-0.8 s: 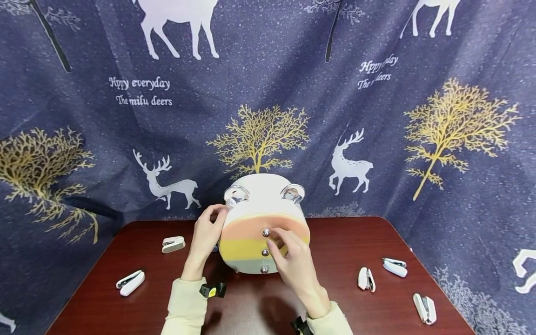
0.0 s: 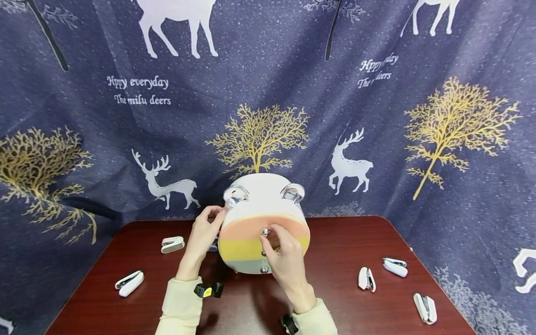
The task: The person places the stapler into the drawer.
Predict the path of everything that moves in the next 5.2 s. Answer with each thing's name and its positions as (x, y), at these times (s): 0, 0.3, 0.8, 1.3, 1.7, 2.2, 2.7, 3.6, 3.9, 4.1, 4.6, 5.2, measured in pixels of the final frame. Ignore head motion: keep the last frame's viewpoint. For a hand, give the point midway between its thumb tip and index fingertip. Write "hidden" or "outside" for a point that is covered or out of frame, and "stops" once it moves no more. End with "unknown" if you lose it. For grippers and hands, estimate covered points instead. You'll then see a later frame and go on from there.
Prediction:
peach drawer with silver knob: (265, 227) (264, 228) (264, 230) (264, 231) (264, 235) (265, 241) (266, 249) (266, 259) stops
right hand: (263, 235) (262, 235) (262, 237) (263, 238) (262, 243) (264, 252) (265, 262) (266, 274) (266, 275) (266, 277) (306, 260) (365, 234)

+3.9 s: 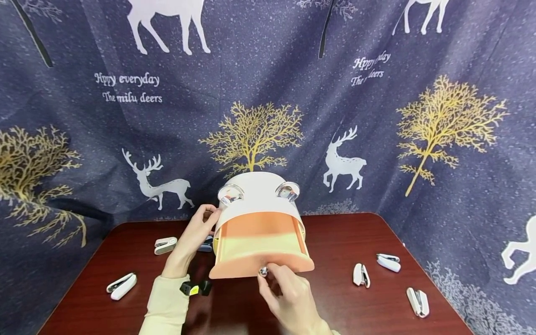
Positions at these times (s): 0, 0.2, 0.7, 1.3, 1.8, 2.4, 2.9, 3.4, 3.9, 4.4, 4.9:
small white stapler: (361, 275) (361, 275) (361, 275) (361, 275) (361, 275) (361, 275) (361, 275) (359, 274) (360, 271) (362, 262) (361, 248)
right hand: (262, 275) (262, 276) (302, 259) (360, 231) (379, 234) (370, 255) (363, 275) (359, 285) (361, 281) (361, 269) (361, 254)

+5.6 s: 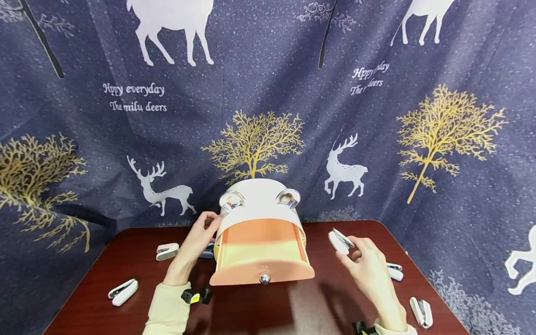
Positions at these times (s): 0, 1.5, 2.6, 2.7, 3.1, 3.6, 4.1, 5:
small white stapler: (342, 242) (279, 229) (242, 248) stops
right hand: (341, 248) (280, 233) (245, 249) (245, 250) (246, 249) (240, 244) (263, 234) (363, 243)

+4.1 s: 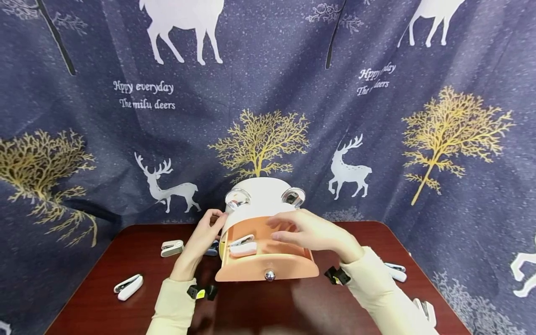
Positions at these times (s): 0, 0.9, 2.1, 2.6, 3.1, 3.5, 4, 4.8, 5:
small cream-white stapler: (425, 312) (425, 312) (425, 312) (425, 308) (427, 304) (431, 295) (417, 273) (370, 251) (358, 249)
right hand: (269, 231) (368, 243) (428, 300) (428, 311) (427, 310) (432, 295) (415, 267) (364, 246) (352, 244)

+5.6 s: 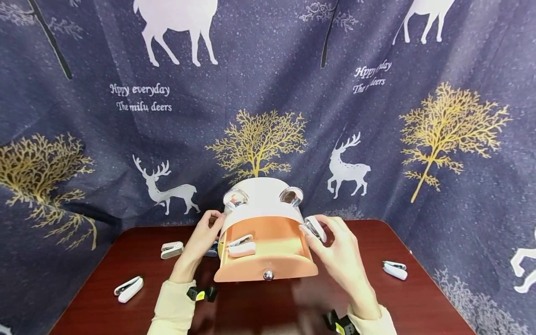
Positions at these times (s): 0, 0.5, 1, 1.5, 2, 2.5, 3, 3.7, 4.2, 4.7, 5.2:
small cream-white stapler: (314, 230) (285, 236) (278, 241) (274, 243) (267, 240) stops
right hand: (308, 229) (277, 237) (269, 244) (268, 248) (262, 242) (261, 243) (269, 244) (316, 233) (372, 232) (397, 243) (397, 259)

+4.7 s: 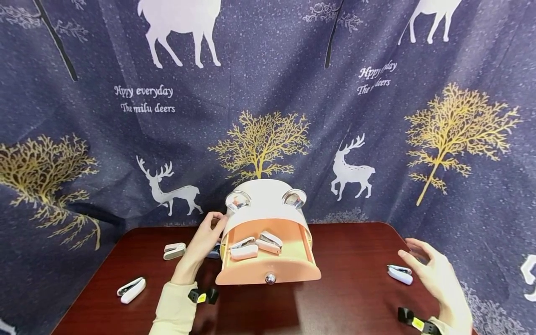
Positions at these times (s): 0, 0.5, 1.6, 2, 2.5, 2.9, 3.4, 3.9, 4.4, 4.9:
small pale blue stapler: (399, 274) (399, 274) (401, 274) (401, 275) (401, 271) (408, 263) (398, 250) (375, 242) (341, 240) (320, 240)
right hand: (402, 247) (402, 263) (399, 271) (401, 278) (402, 275) (409, 264) (399, 252) (374, 244) (344, 240) (322, 242)

